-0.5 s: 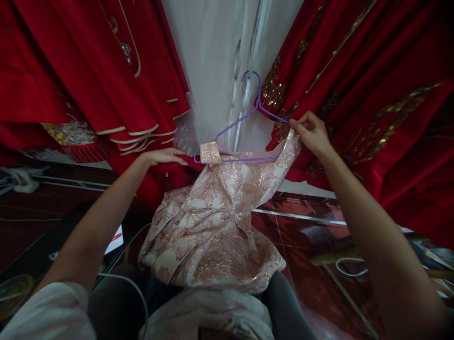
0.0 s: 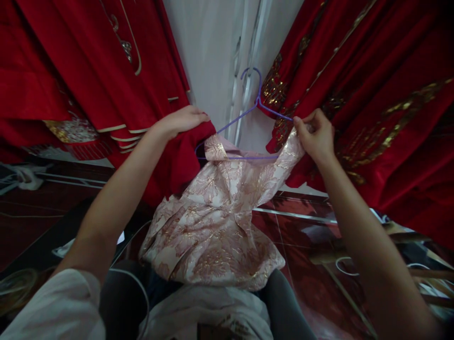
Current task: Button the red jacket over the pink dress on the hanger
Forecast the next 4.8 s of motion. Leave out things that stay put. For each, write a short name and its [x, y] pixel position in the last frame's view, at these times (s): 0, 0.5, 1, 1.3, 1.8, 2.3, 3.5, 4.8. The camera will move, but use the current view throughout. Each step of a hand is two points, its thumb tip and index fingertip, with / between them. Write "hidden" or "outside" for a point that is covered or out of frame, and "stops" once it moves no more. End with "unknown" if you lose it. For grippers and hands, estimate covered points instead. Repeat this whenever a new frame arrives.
red jacket: [186, 154] [201, 156] [195, 153] [196, 153] [194, 158] [190, 156] [196, 141] [229, 141]
left hand: [205, 120]/[206, 124] [220, 113]/[222, 119] [211, 112]/[212, 113] [225, 116]/[227, 111] [220, 128]/[229, 118] [217, 131]/[219, 132] unknown
right hand: [296, 118]/[300, 125] [289, 121]/[292, 123] [285, 124]/[287, 124] [287, 123]/[288, 125] [277, 128]/[283, 138] [245, 144]/[238, 147] [229, 131]/[225, 139] unknown

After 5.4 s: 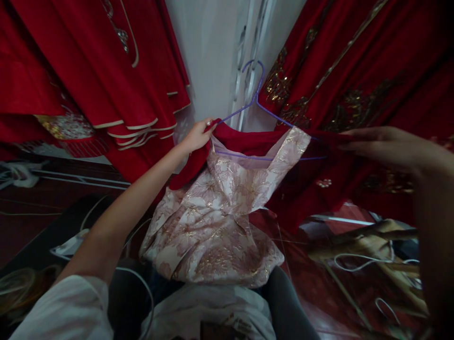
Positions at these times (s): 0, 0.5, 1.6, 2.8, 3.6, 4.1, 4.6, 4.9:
pink brocade dress: [219, 215] [217, 217] [210, 240] stops
red jacket: [248, 144] [246, 141] [240, 155] [241, 155] [240, 155] [238, 158] [237, 162] [237, 163]
left hand: [217, 125]/[218, 129] [208, 145]/[215, 126] [230, 162]/[232, 159] [239, 165]/[238, 165] [195, 176]/[200, 165] [229, 196]/[231, 192] [233, 206]/[239, 207] [214, 179]/[217, 180]
right hand: [338, 148]/[331, 139] [282, 141]/[282, 136] [239, 161]/[235, 155] [242, 163]/[237, 154] [246, 190]/[246, 172] [266, 169]/[269, 172] [219, 176]/[216, 170] [220, 177]/[219, 169]

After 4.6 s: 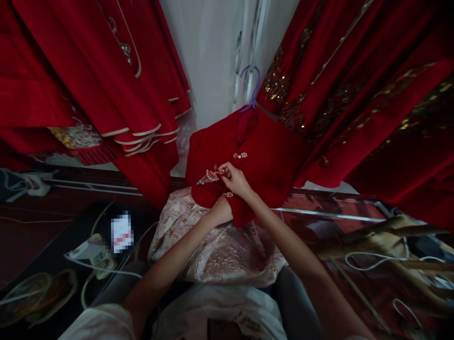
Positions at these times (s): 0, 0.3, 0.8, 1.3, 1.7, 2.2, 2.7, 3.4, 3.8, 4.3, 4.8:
left hand: [238, 206]/[244, 207] [217, 180]/[221, 181] [216, 175]/[215, 169] [218, 174]/[218, 168] [219, 173]/[219, 168] [215, 175]/[214, 168] [203, 195]/[206, 190] [225, 194]/[226, 193] [220, 190]/[221, 192] [221, 196]/[222, 193] [219, 196]/[222, 193]
right hand: [223, 177]/[219, 171] [224, 178]/[223, 170] [223, 175]/[222, 170] [223, 175]/[220, 171] [223, 174]/[220, 171] [226, 178]/[225, 169] [228, 201]/[229, 193] [234, 192]/[234, 188] [226, 191]/[223, 189] stops

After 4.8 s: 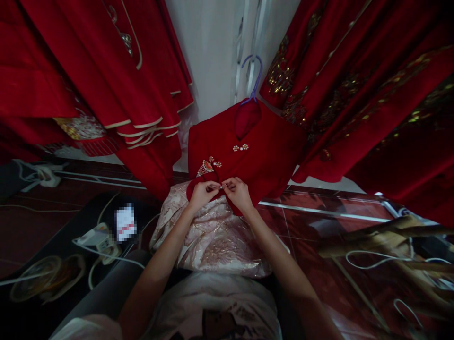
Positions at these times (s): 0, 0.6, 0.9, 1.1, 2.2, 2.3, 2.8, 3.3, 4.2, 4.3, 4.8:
left hand: [218, 190]/[221, 187] [217, 190]/[220, 187] [220, 191]/[221, 188] [221, 190]/[221, 188] [219, 190]/[217, 190] [219, 189]/[216, 188] [215, 163]/[216, 158] [218, 162]/[214, 158] [247, 147]/[244, 145] [245, 146]/[245, 145] [227, 140]/[224, 140]
right hand: [225, 186]/[223, 185] [225, 186]/[223, 185] [226, 185]/[222, 184] [227, 185]/[223, 183] [229, 185]/[225, 182] [227, 186]/[225, 182] [226, 188]/[225, 184] [227, 187]/[225, 185] [231, 186]/[227, 183] [234, 182]/[230, 179] [234, 134]/[249, 129]

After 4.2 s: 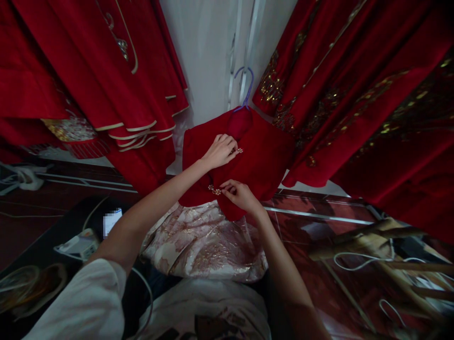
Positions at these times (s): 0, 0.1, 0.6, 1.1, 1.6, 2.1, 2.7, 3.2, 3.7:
pink brocade dress: [207, 238] [207, 238] [207, 238] [211, 213] [211, 213] [210, 213] [210, 214] [212, 217] [211, 219]
red jacket: [235, 161] [235, 160] [230, 158] [235, 135] [245, 145] [229, 155] stops
left hand: [239, 152]/[237, 150] [238, 151]/[238, 150] [220, 145]/[217, 145] [208, 134]/[204, 128] [203, 132]/[199, 132] [200, 129]/[199, 135] [189, 134]/[187, 142] [230, 157]/[229, 159] [228, 168]/[226, 171]
right hand: [224, 191]/[220, 188] [226, 186]/[223, 183] [227, 140]/[242, 135] [272, 132]/[280, 133] [273, 125]/[278, 137] [279, 130]/[283, 143] [302, 140]/[298, 141] [289, 146]/[286, 147] [308, 155]/[307, 154]

